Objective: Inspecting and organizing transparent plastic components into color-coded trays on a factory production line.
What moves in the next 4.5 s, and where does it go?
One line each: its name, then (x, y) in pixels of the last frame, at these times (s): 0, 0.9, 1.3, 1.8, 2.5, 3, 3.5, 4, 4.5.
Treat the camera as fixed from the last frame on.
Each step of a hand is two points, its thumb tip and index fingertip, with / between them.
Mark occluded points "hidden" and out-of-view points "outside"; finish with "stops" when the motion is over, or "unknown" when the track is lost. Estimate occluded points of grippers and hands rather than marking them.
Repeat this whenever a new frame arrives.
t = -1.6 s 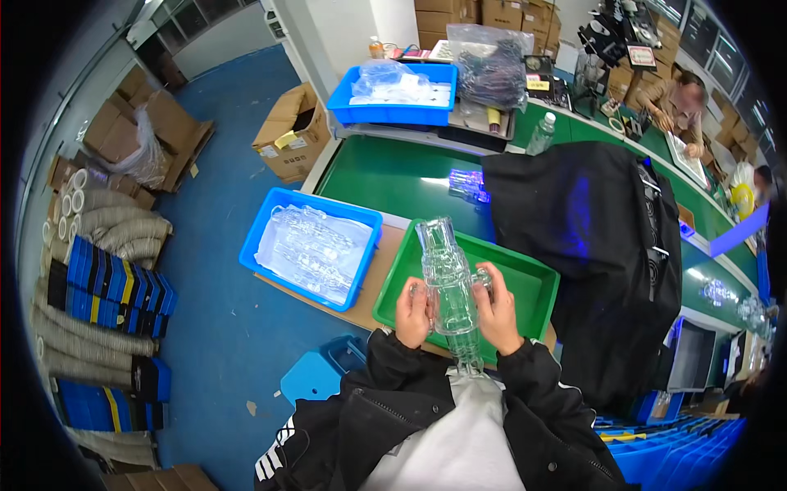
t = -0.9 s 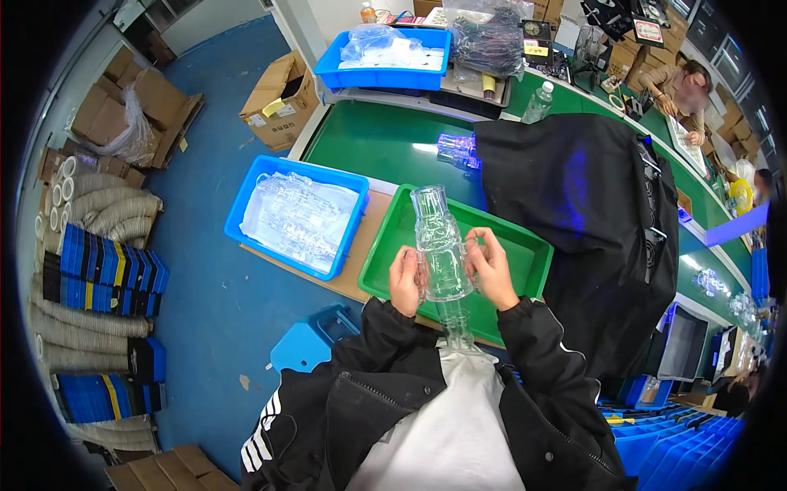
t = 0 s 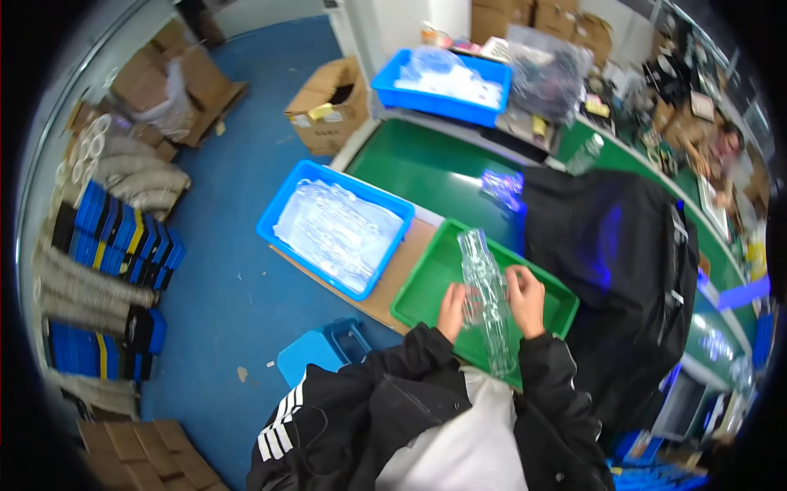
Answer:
clear plastic robot figure: (504, 188) (504, 188) (504, 188) (485, 186) (465, 164) (507, 283) (545, 321) (582, 324) (658, 345)
left hand: (462, 287)/(468, 291) (463, 288)/(460, 287) (457, 287)/(446, 267) (489, 201)/(483, 205) (455, 166)/(449, 169) (471, 275)/(474, 252) (493, 304)/(502, 288) (529, 315)/(541, 300) (611, 328)/(624, 320)
right hand: (510, 277)/(509, 277) (544, 330)/(558, 316) (545, 331)/(558, 317) (537, 326)/(547, 318) (539, 325)/(550, 320) (571, 308)/(581, 289) (549, 337)/(554, 328) (578, 353)/(592, 331) (655, 373)/(683, 347)

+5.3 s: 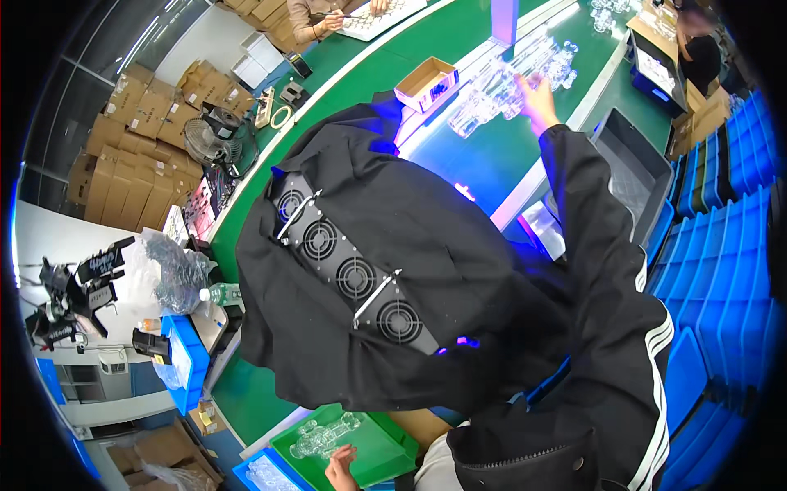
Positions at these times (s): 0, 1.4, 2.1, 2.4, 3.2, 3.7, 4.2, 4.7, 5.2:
clear plastic robot figure: (504, 88) (450, 141) stops
clear plastic robot figure: (559, 68) (546, 73) (521, 116) (502, 134) (496, 178) stops
left hand: (339, 456)/(350, 449) (350, 471)/(354, 470) (356, 452)/(361, 450) (357, 449)/(363, 445) (332, 465)/(327, 460) (321, 459)/(301, 454) stops
right hand: (515, 75)/(532, 71) (526, 104)/(534, 83) (504, 153)/(503, 141) (480, 174)/(477, 161) (592, 207)/(583, 189) (410, 438)/(400, 430) (406, 413)/(398, 393) (406, 414)/(396, 397) (404, 417)/(394, 401)

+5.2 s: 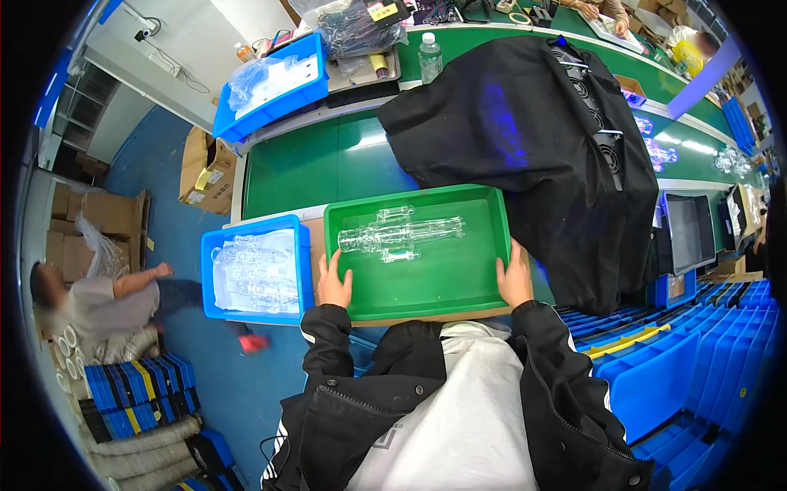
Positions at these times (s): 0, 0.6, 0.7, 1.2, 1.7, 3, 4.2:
left hand: (348, 274)/(338, 251) (347, 274)/(339, 252) (349, 274)/(341, 252) (348, 274)/(341, 254) (344, 272)/(342, 254) (327, 248)/(328, 226) (345, 249)/(339, 227)
right hand: (502, 264)/(512, 240) (503, 265)/(512, 240) (503, 265)/(513, 240) (502, 269)/(513, 240) (500, 265)/(513, 242) (484, 273)/(500, 258) (498, 279)/(512, 260)

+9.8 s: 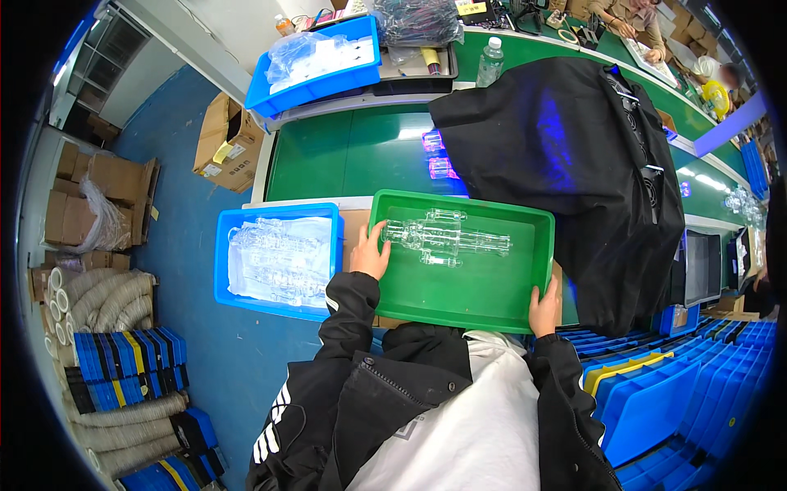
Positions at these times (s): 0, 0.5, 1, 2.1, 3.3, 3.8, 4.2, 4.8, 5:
left hand: (386, 246)/(384, 224) (386, 245)/(384, 224) (386, 246)/(384, 224) (378, 243)/(379, 221) (385, 245)/(383, 224) (386, 245)/(383, 224) (393, 231)/(391, 213) (444, 188)/(435, 175) (438, 183)/(435, 166)

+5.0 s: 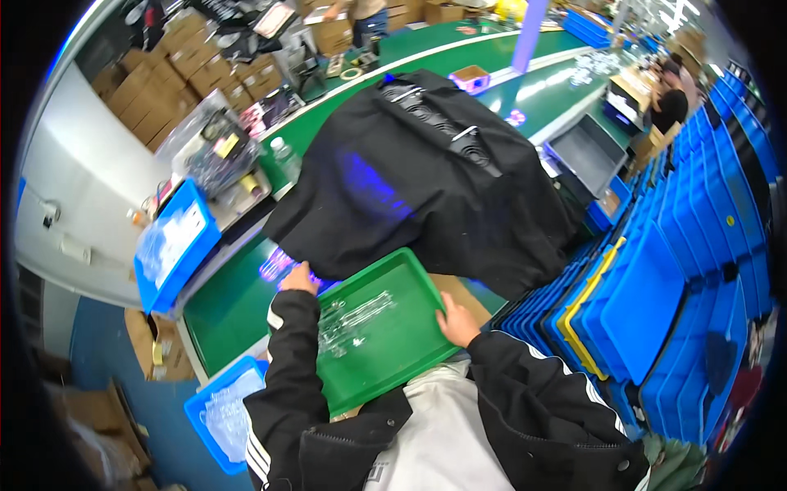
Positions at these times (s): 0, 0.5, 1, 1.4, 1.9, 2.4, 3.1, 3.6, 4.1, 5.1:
clear plastic robot figure: (299, 275) (295, 278) (241, 300) (329, 320) (378, 328) (378, 316) (392, 286) (443, 98) (509, 101) (494, 119)
left hand: (317, 282)/(306, 271) (308, 280)/(302, 266) (243, 322)/(234, 302) (308, 351)/(298, 339) (358, 357)/(325, 319) (360, 351)/(328, 314) (406, 257)/(369, 220) (371, 225)/(338, 195) (331, 404)/(317, 396) (322, 412)/(311, 411)
right hand: (443, 314)/(446, 294) (438, 314)/(442, 294) (438, 312)/(441, 286) (379, 300)/(358, 278) (406, 317)/(394, 281) (414, 311)/(402, 275) (436, 213)/(408, 222) (481, 60)/(471, 37) (522, 86)/(522, 78) (512, 120)/(518, 118)

